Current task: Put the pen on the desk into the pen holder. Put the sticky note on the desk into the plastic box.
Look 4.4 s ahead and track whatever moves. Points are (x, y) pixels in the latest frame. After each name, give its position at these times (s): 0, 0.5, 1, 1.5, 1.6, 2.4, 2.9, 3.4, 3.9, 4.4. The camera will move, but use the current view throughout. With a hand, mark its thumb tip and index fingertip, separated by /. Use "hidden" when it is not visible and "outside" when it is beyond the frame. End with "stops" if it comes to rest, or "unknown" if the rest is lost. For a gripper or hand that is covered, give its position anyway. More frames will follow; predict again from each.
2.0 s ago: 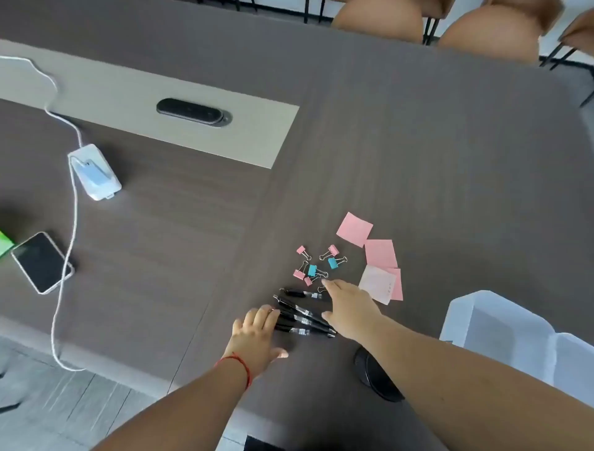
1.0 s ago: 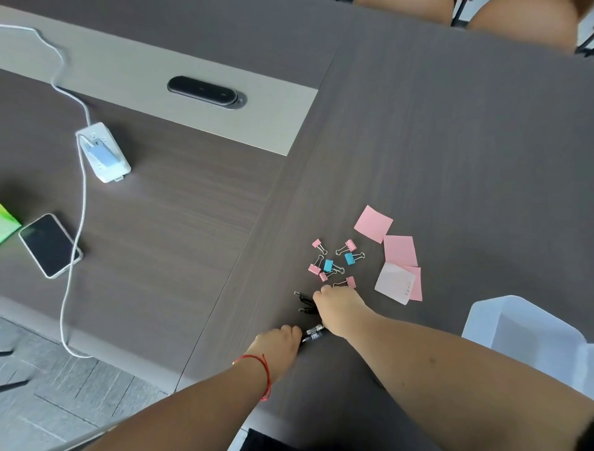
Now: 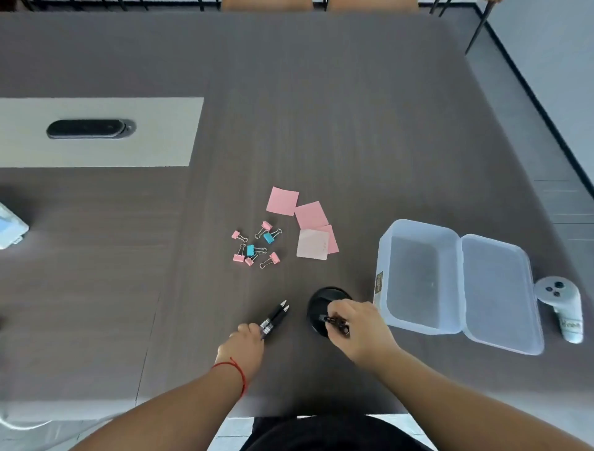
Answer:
bunch of black pens: (338, 324) (353, 313) (349, 318) (335, 316) stops
pair of black pens: (273, 321) (298, 297) (307, 305) (315, 312) stops
pink sticky notes: (310, 227) (310, 227) (310, 227) (310, 227) (310, 227) (310, 227) (314, 242) (313, 218) (312, 207) (363, 205)
left hand: (258, 346)/(251, 337) (286, 315)/(287, 297) (309, 317)/(311, 299) (325, 338)/(313, 285) (319, 327)/(301, 274) (275, 211)/(254, 213) (293, 211)/(267, 202) (276, 199)/(278, 204) (304, 220)/(304, 220) (350, 214)/(345, 219)
right hand: (329, 326)/(331, 321) (343, 310)/(347, 310) (344, 319)/(344, 318) (351, 315)/(352, 279) (355, 288)/(360, 258) (312, 248)/(339, 236) (325, 242)/(327, 239) (326, 215)/(331, 216) (322, 205)/(317, 206) (370, 207)/(363, 200)

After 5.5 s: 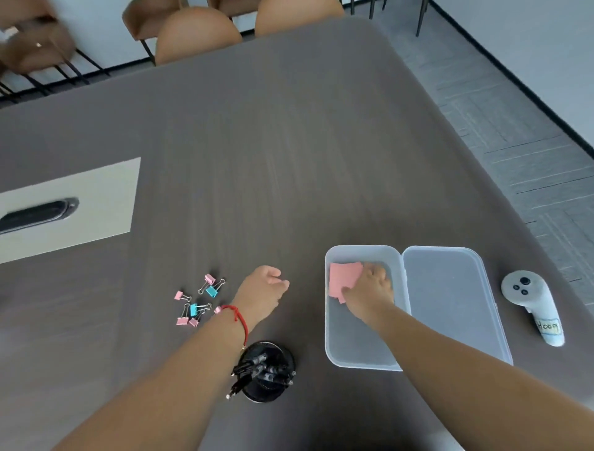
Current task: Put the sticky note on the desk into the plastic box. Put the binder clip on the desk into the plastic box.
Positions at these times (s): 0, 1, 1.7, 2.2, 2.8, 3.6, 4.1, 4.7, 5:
bunch of pink and blue binder clips: hidden (183, 312) (199, 307) (207, 308) (203, 312) (343, 240) (370, 277) (366, 281) (363, 283)
bunch of pink and blue binder clips: hidden (206, 295) (211, 294) (216, 304) (270, 296) (373, 281) hidden hidden hidden
left hand: (286, 283)/(281, 275) (200, 324)/(176, 288) (196, 313)/(188, 313) (193, 325)/(189, 312) (180, 331)/(186, 321) (337, 244)/(333, 248) (362, 277)/(359, 267) (369, 289)/(364, 274) (353, 267)/(356, 261)
right hand: (346, 289)/(368, 266) (206, 329)/(198, 271) (218, 311)/(216, 299) (219, 297)/(214, 290) (227, 305)/(228, 293) (379, 271)/(372, 265) (365, 315)/(364, 301) (366, 324)/(368, 298) (366, 328)/(364, 302)

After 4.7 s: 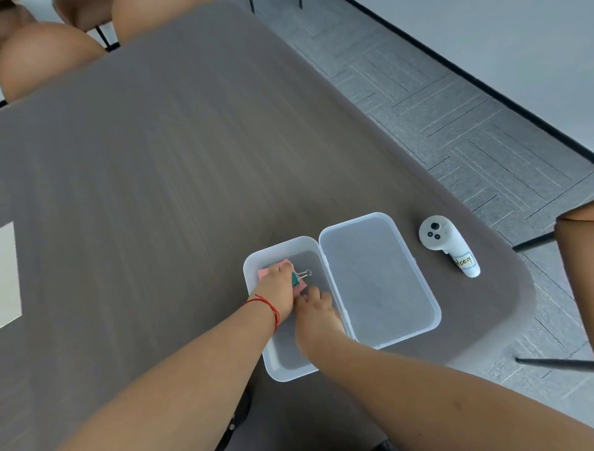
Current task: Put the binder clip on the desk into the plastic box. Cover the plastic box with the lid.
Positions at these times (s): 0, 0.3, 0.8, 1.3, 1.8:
left hand: (300, 285)/(293, 271) (267, 275)/(271, 266) (159, 429)/(166, 411) (180, 381)/(180, 374) (244, 343)/(240, 323)
right hand: (307, 323)/(303, 295) (304, 330)/(297, 303) (270, 391)/(242, 362) (364, 363)/(378, 383) (366, 343)/(365, 341)

